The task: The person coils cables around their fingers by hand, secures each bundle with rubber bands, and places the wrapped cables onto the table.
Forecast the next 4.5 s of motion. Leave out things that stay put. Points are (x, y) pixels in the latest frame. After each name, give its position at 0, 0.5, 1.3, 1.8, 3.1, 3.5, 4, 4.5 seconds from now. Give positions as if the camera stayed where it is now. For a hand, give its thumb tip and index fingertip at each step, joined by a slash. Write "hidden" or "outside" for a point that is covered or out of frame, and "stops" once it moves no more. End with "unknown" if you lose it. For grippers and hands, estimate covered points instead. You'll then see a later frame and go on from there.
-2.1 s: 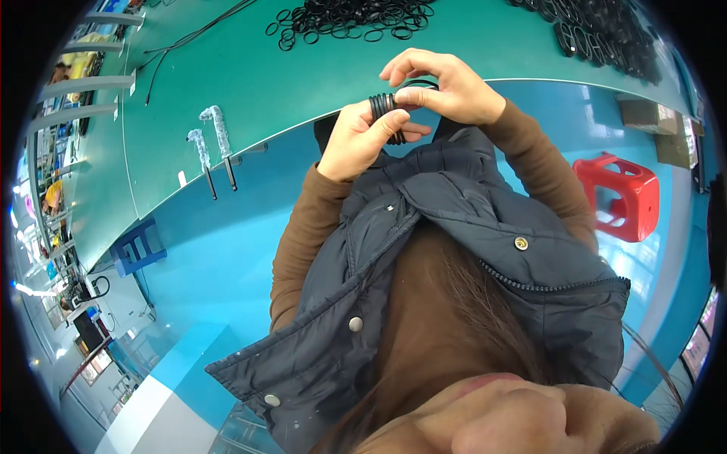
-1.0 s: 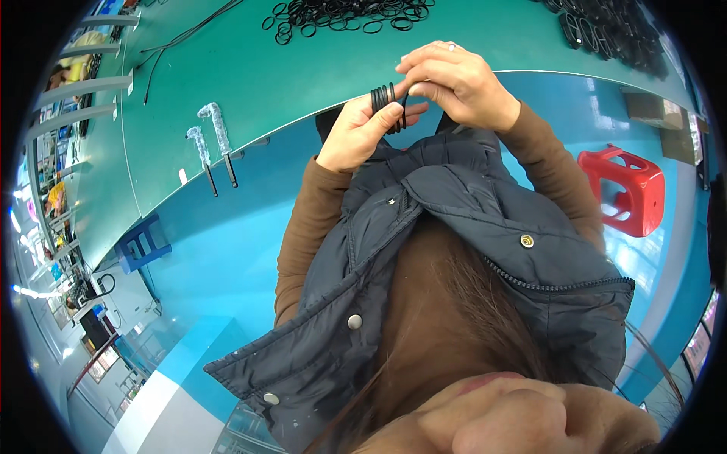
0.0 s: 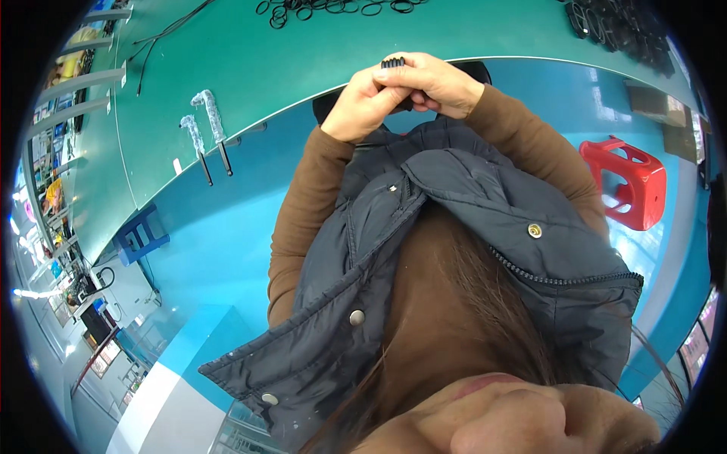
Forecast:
black cable: (395, 77) (405, 56) (407, 66) (399, 64) (368, 63) (310, 39) (339, 38) (350, 48)
black rubber band: hidden hidden hidden hidden hidden (363, 38) (381, 55) (406, 73)
left hand: (409, 81)/(422, 84) (411, 75)/(406, 72) (423, 85)/(427, 84) (415, 84)/(418, 85) (386, 81)/(393, 80) (326, 47)/(341, 50) (334, 44)/(355, 49) (358, 54)/(371, 63)
right hand: (380, 73)/(387, 90) (388, 46)/(384, 56) (420, 48)/(410, 36) (422, 64)/(393, 18) (370, 26)/(362, 7) (372, 37)/(374, 38) (404, 40)/(396, 50) (442, 93)/(399, 74)

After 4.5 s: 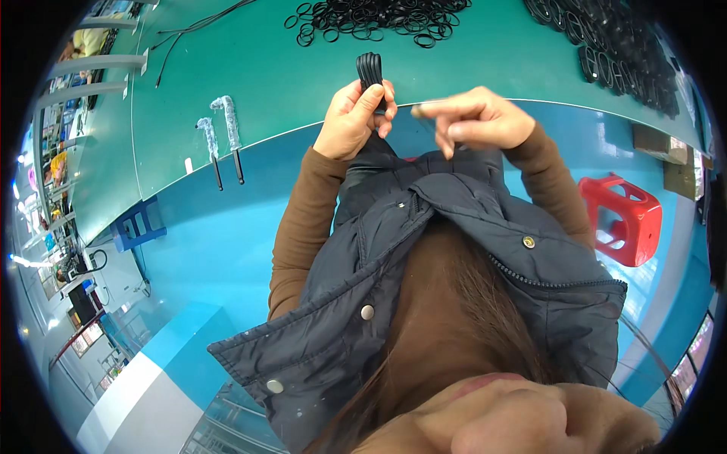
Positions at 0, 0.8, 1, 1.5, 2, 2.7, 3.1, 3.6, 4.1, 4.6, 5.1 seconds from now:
black cable: (371, 78) (410, 92) (414, 91) (396, 84) (402, 87) (410, 91) (427, 102) (423, 111) (430, 110) (420, 102) (419, 98)
black rubber band: (421, 110) (401, 75) (398, 70) (396, 80) (402, 88) (410, 100) (421, 110) (421, 112) (430, 110) (419, 104) (418, 100)
left hand: (378, 85)/(389, 95) (413, 108)/(408, 107) (413, 108)/(408, 108) (400, 97)/(415, 104) (412, 122)/(420, 110) (413, 98)/(428, 96) (427, 111)/(440, 105) (417, 116)/(417, 119) (419, 120)/(423, 120) (420, 120)/(424, 118) (420, 122)/(411, 125)
right hand: (453, 132)/(415, 110) (456, 92)/(407, 73) (458, 94)/(406, 71) (439, 113)/(406, 81) (414, 86)/(405, 79) (437, 93)/(426, 68) (440, 89)/(418, 76) (434, 89)/(417, 81) (438, 92)/(422, 87) (435, 103)/(425, 92) (429, 103)/(430, 113)

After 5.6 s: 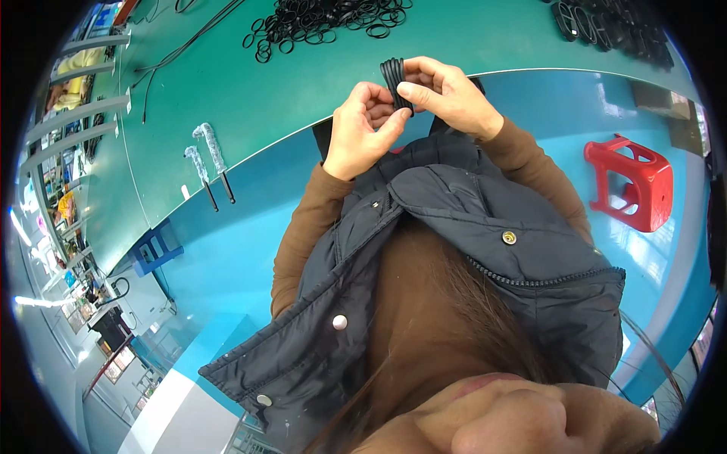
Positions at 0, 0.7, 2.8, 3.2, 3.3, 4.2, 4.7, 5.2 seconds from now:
black cable: (396, 85) (439, 33) hidden hidden hidden hidden hidden hidden
black cable: hidden hidden hidden outside (428, 10) (358, 132) (331, 127) (316, 117)
left hand: (402, 114)/(392, 101) (429, 91)/(426, 77) (127, 31)/(129, 34) (216, 116)/(222, 123) (256, 149)/(263, 165) (349, 173)/(438, 153) (297, 87)/(327, 68) (214, 101)/(250, 66)
right hand: (403, 88)/(391, 76) (439, 53)/(438, 28) unknown

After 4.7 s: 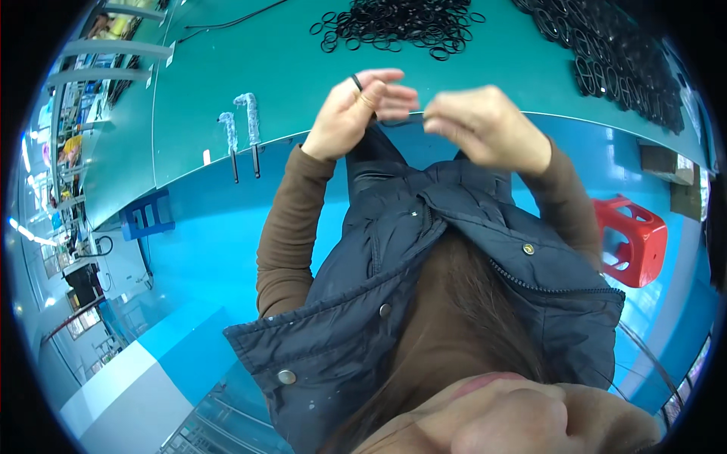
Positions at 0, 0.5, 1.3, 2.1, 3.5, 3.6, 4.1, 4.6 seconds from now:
black cable: (392, 121) (378, 109) (367, 104) (398, 106) (392, 91) (407, 102) (417, 110) (414, 105)
left hand: (373, 76)/(397, 71) (293, 62)/(340, 43) (348, 68)/(398, 59) (406, 101)/(423, 82) (404, 90)/(410, 63) (417, 101)/(427, 76) (428, 111)/(446, 95) (419, 101)/(440, 96)
right hand: (435, 125)/(434, 119) (444, 140)/(448, 136) (433, 142)/(431, 135) (451, 129)/(448, 123) (453, 125)/(465, 117) (444, 99)/(451, 89) (427, 62)/(394, 81) (434, 75)/(414, 80)

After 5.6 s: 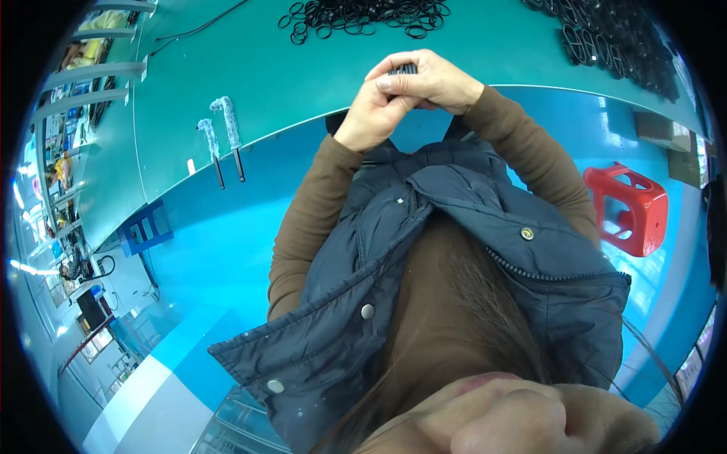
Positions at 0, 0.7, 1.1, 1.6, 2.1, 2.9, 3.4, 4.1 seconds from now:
black cable: (402, 75) (409, 77) (409, 77) (408, 93) (384, 74) (380, 39) (389, 57) (400, 64)
black rubber band: hidden hidden hidden hidden hidden (418, 56) (434, 43) hidden
left hand: (417, 88)/(424, 83) (404, 82)/(421, 78) (416, 105)/(425, 101) (419, 114)/(423, 115) (397, 91)/(402, 104) (368, 37)/(389, 56) (401, 64)/(407, 82) (398, 71)/(407, 93)
right hand: (381, 84)/(372, 84) (385, 55)/(377, 65) (383, 85)/(370, 74) (387, 101)/(370, 91) outside (440, 47)/(434, 60) (462, 75)/(422, 44) (448, 35)/(429, 28)

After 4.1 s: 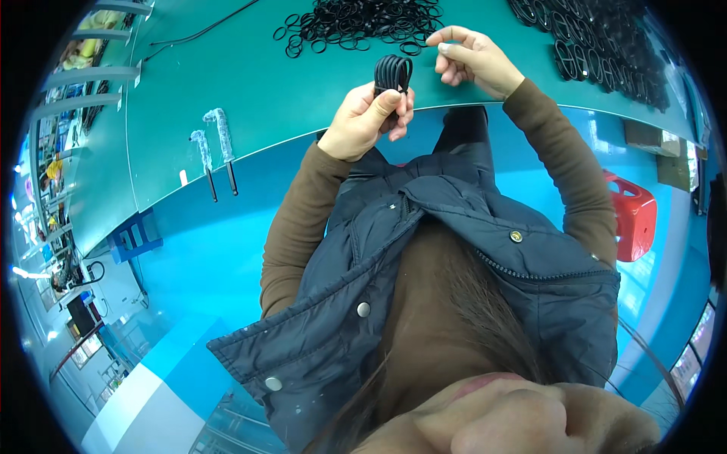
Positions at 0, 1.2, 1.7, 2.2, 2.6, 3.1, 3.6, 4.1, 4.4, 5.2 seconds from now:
black cable: (392, 84) (409, 101) (417, 85) (412, 81) (426, 78) (457, 100) (459, 82) (628, 75) (623, 75) hidden
black rubber band: hidden (409, 101) (417, 82) (413, 79) (427, 78) (458, 101) (461, 82) hidden hidden hidden
left hand: (390, 91)/(398, 112) (394, 107)/(420, 110) (429, 115)/(423, 91) (418, 98)/(406, 84) (429, 96)/(418, 84) (448, 114)/(446, 94) (456, 101)/(447, 82) (433, 107)/(433, 79) (422, 112)/(425, 93) (310, 131)/(302, 122)
right hand: (439, 53)/(421, 45) (413, 82)/(401, 87) (419, 67)/(408, 72) (419, 66)/(410, 71) (443, 75)/(421, 50) (486, 91)/(454, 81) (473, 83)/(456, 66) (617, 71)/(633, 74) (614, 63)/(629, 69) outside

